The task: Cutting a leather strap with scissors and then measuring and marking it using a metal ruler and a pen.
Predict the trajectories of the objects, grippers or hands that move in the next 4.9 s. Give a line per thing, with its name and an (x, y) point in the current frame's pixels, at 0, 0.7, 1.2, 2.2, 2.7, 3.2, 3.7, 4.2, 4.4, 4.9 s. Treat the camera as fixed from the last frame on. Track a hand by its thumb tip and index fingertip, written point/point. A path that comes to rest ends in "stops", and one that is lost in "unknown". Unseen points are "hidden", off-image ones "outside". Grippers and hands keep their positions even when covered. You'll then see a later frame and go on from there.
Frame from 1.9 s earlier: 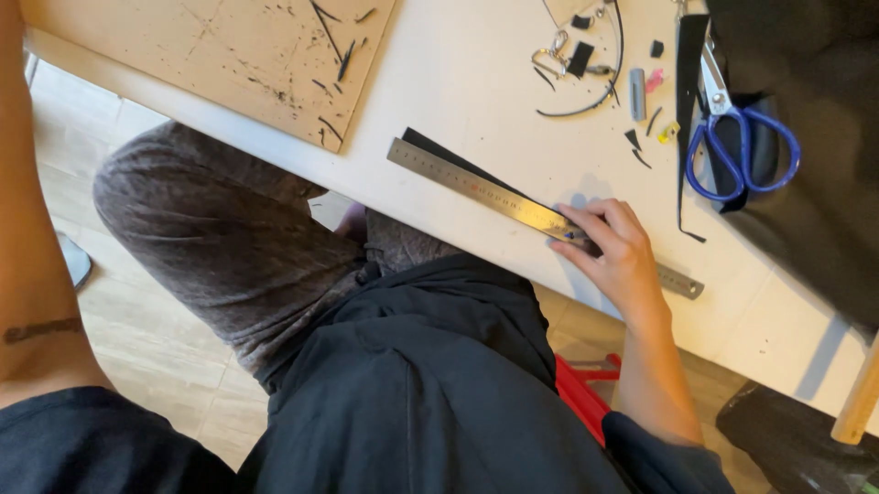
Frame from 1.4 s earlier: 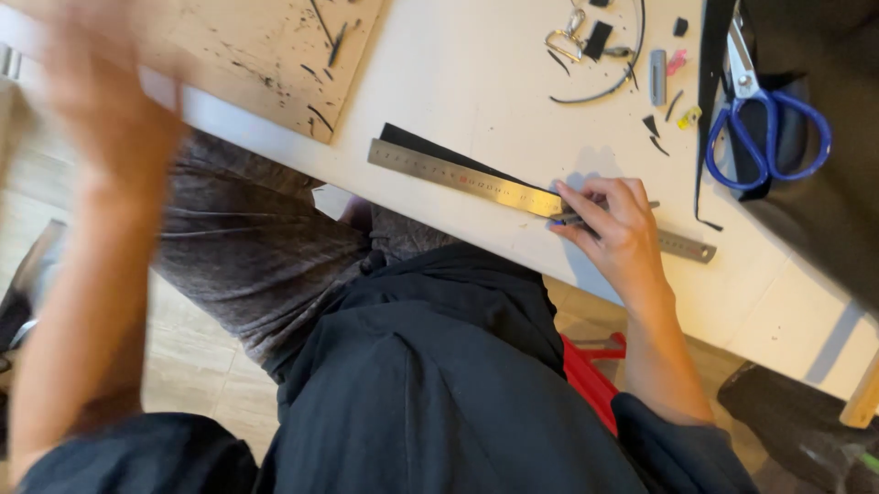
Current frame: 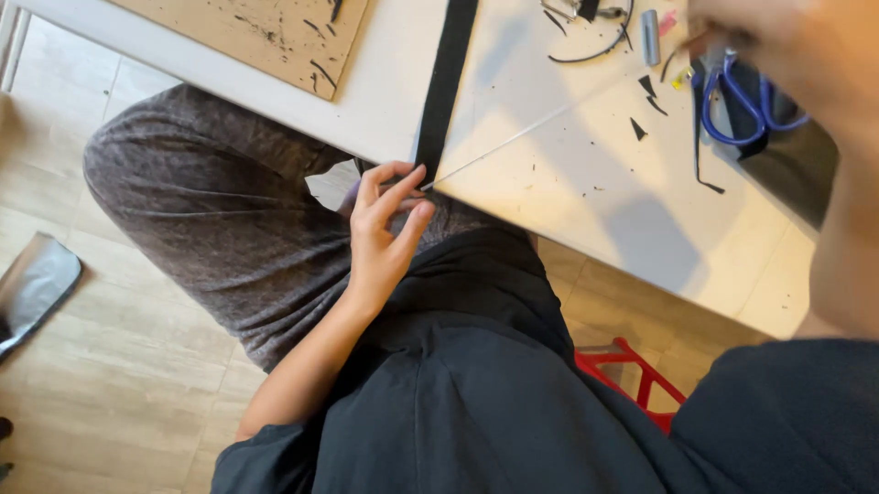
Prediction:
black leather strap: (448, 75) (459, 31) (456, 33) stops
metal ruler: (577, 104) (584, 135) (563, 151) (564, 155) (568, 146) (571, 152) (575, 161) (577, 163) (576, 162) (558, 110)
silver pen with blue tip: hidden (667, 159) (632, 168) (630, 176) (631, 165) (636, 163) (636, 174) (633, 178) (632, 177) (662, 132)
left hand: (428, 204)/(419, 170) (453, 163)/(441, 125) (425, 127)/(428, 113) (418, 114)/(423, 113) (419, 108)/(424, 108) (427, 119)/(430, 106) (431, 123)/(429, 109) (431, 121)/(429, 112) (432, 122)/(434, 111) (439, 131)/(443, 110)
right hand: (700, 49)/(689, 69) (610, 163)/(616, 128) (596, 173)/(600, 146) (602, 170)/(604, 151) (603, 160)/(604, 142) (601, 164)/(609, 141) (605, 172)/(613, 149) (605, 174)/(613, 152) (605, 173)/(612, 151) (645, 137)/(650, 119)

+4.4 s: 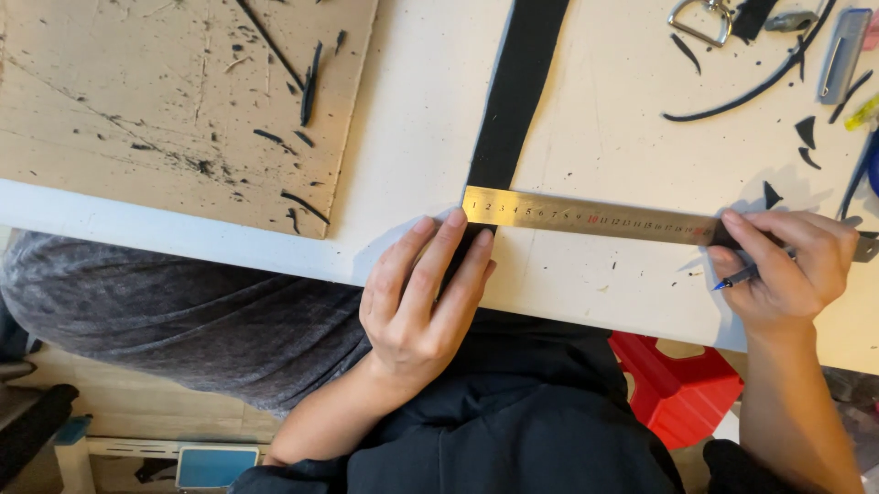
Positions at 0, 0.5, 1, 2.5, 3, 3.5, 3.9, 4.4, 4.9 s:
black leather strap: (511, 113) (511, 113) (511, 113) (511, 113) (515, 127) (514, 166) (519, 145) stops
metal ruler: (670, 228) (682, 228) (684, 217) (684, 217) (694, 223) (699, 218) (704, 213) stops
silver pen with blue tip: (755, 269) (835, 249) (708, 124) (631, 201) (679, 228) (684, 239) stops
left hand: (486, 257)/(487, 238) (492, 248)/(498, 225) (531, 291)/(500, 216) (536, 286)/(504, 220) (478, 305)/(502, 263) outside/(509, 365) (509, 296)/(499, 246) (517, 296)/(504, 240) (506, 285)/(501, 245)
right hand: (714, 255)/(727, 215) (803, 249)/(818, 218) (620, 164)/(565, 165) (516, 180)/(535, 169) (601, 216)/(624, 177) (613, 218)/(633, 199) (612, 215)/(634, 203) stops

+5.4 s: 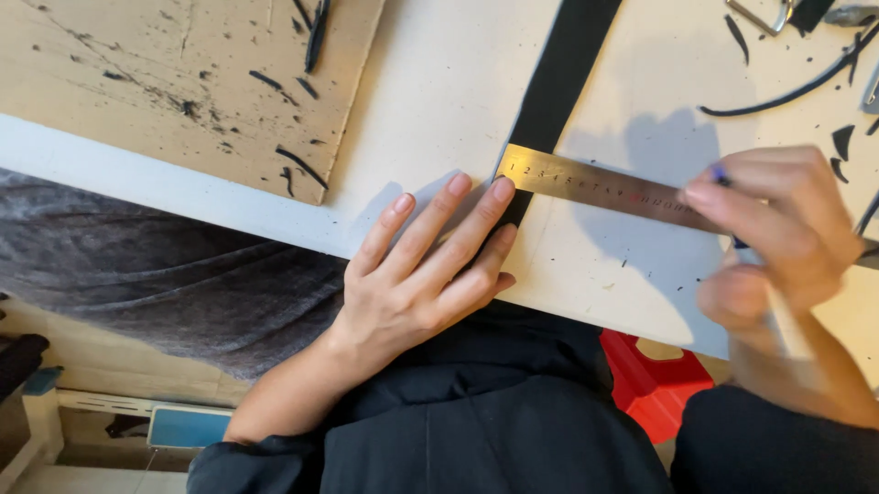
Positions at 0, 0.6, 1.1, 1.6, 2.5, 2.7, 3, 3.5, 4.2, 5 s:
black leather strap: (543, 123) (543, 123) (543, 123) (543, 123) (531, 133) (525, 165) (527, 166) (535, 165) (551, 107) (551, 107)
metal ruler: (711, 214) (711, 214) (711, 214) (711, 214) (717, 223) (724, 203) (718, 197) (716, 193) (740, 194) (740, 194)
silver pen with blue tip: (762, 268) (686, 188) (681, 187) (686, 186) (724, 240) (738, 220) (733, 224) (737, 223) (776, 232) (716, 152)
left hand: (513, 278)/(508, 231) (517, 275)/(509, 227) (519, 274)/(509, 228) (519, 275)/(508, 231) (511, 314)/(505, 285) (526, 279)/(529, 243) (539, 246)/(523, 190) (535, 234)/(527, 176) (540, 232)/(547, 164) (549, 236)/(549, 160)
right hand: (727, 267)/(686, 186) (548, 161)/(568, 147) (549, 152)/(568, 137) (549, 154)/(567, 143) (658, 221)/(688, 185) (677, 205)/(702, 154) (679, 201)/(697, 163) (683, 202)/(699, 162) (734, 241)/(736, 163) (590, 131)/(612, 113)

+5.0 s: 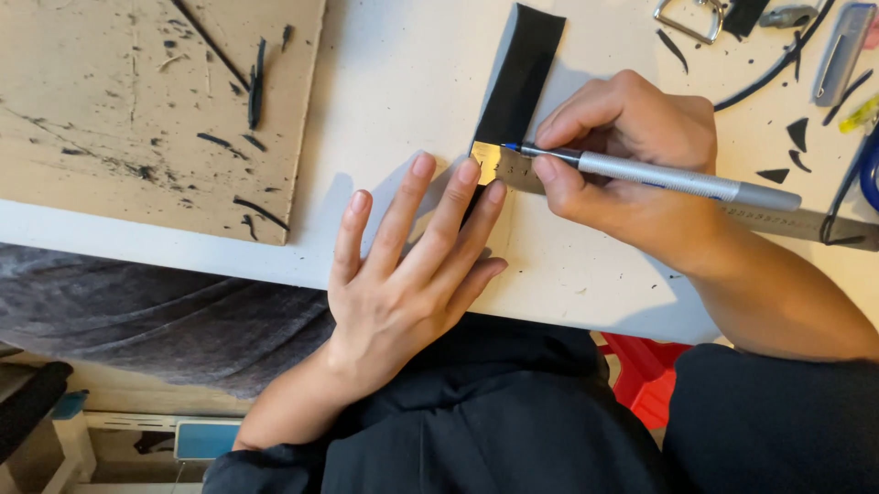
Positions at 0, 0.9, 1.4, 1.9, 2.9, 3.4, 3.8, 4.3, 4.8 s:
black leather strap: (505, 126) (505, 126) (505, 126) (496, 134) (479, 167) (484, 151) (482, 140) (496, 114) (498, 104)
metal ruler: (694, 203) (694, 203) (694, 203) (686, 217) (664, 249) (644, 251) (663, 204) (664, 196) (664, 191)
silver pen with blue tip: (651, 173) (650, 175) (663, 165) (714, 224) (695, 289) (666, 289) (698, 247) (690, 232) (696, 227)
left hand: (507, 257)/(499, 185) (509, 254)/(500, 186) (508, 258)/(501, 188) (454, 352)/(454, 327) (487, 353)/(471, 329) (466, 318)/(467, 310) (470, 344)/(453, 321) (478, 253)/(463, 210) (472, 250)/(465, 205)
right hand: (533, 158)/(552, 139) (533, 152)/(550, 135) (561, 150)/(578, 129) (638, 224)/(681, 178) (619, 261)/(653, 238) (590, 262)/(614, 246) (629, 224)/(648, 195) (632, 209)/(634, 187) (640, 206)/(635, 182)

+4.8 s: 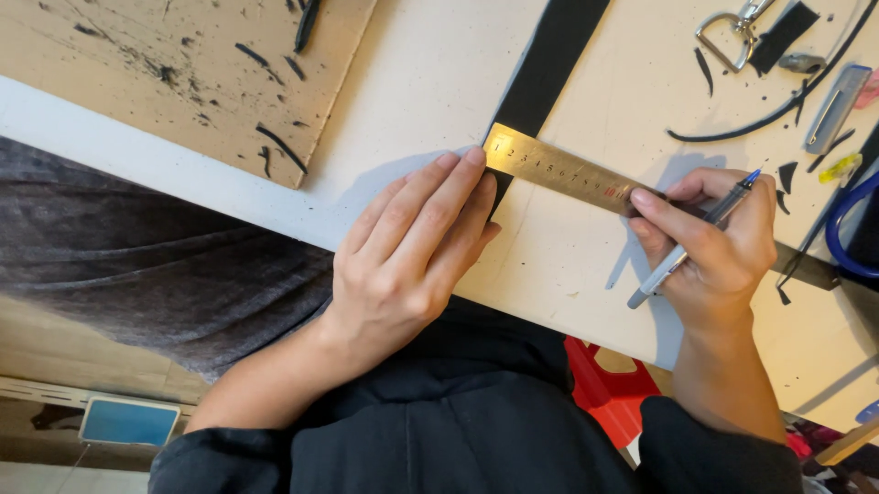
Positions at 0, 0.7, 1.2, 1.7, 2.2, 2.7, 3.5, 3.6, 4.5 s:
black leather strap: (536, 93) (536, 93) (536, 93) (536, 93) (536, 93) (525, 108) (504, 156) (503, 156) (510, 145)
metal ruler: (659, 210) (666, 214) (666, 214) (666, 214) (666, 214) (671, 200) (618, 257) (616, 256) (625, 258)
silver pen with blue tip: (694, 240) (744, 294) (664, 179) (657, 173) (667, 173) (722, 235) (658, 320) stops
left hand: (494, 223)/(493, 179) (498, 223)/(491, 180) (501, 226)/(493, 178) (505, 223)/(494, 179) (510, 242)/(493, 189) (437, 334)/(446, 311) (467, 316)/(463, 294) (466, 315)/(463, 291) (460, 305)/(466, 285)
right hand: (644, 215)/(642, 191) (732, 272)/(698, 199) (552, 148)/(574, 129) (546, 144)/(573, 132) (570, 143)/(600, 135) (654, 233)/(700, 191) (614, 289)/(632, 267) (615, 294)/(629, 268) (625, 299)/(635, 269)

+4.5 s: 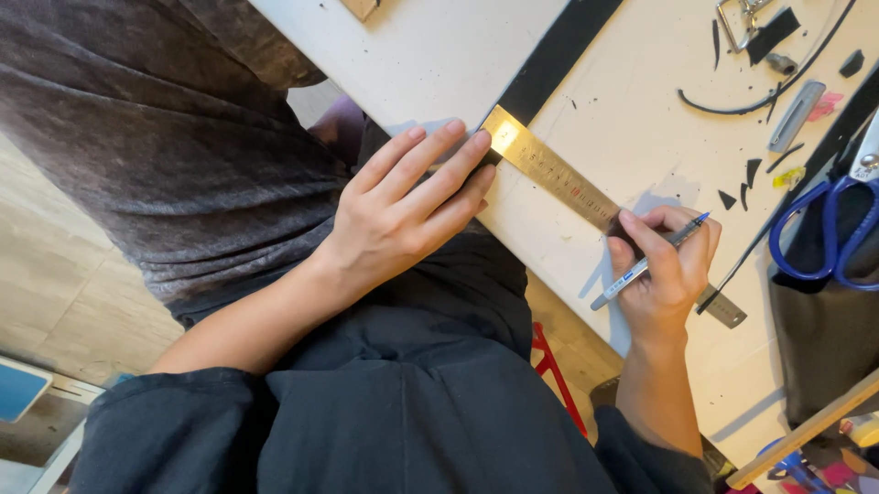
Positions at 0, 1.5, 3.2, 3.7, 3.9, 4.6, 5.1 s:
black leather strap: (547, 63) (547, 63) (547, 63) (547, 63) (547, 63) (565, 53) (560, 58)
metal ruler: (613, 221) (625, 225) (625, 225) (625, 225) (625, 225) (642, 216) (627, 226)
silver pen with blue tip: (650, 261) (610, 160) (663, 106) (722, 133) (618, 213) (687, 219) (648, 244)
left hand: (482, 189)/(490, 175) (484, 177)/(502, 161) unknown
right hand: (618, 237)/(630, 213) (536, 130)/(552, 122) (620, 77)/(624, 55) (675, 91)/(672, 64) (548, 198)/(579, 168) (640, 188)/(663, 177) (595, 213)/(617, 208)

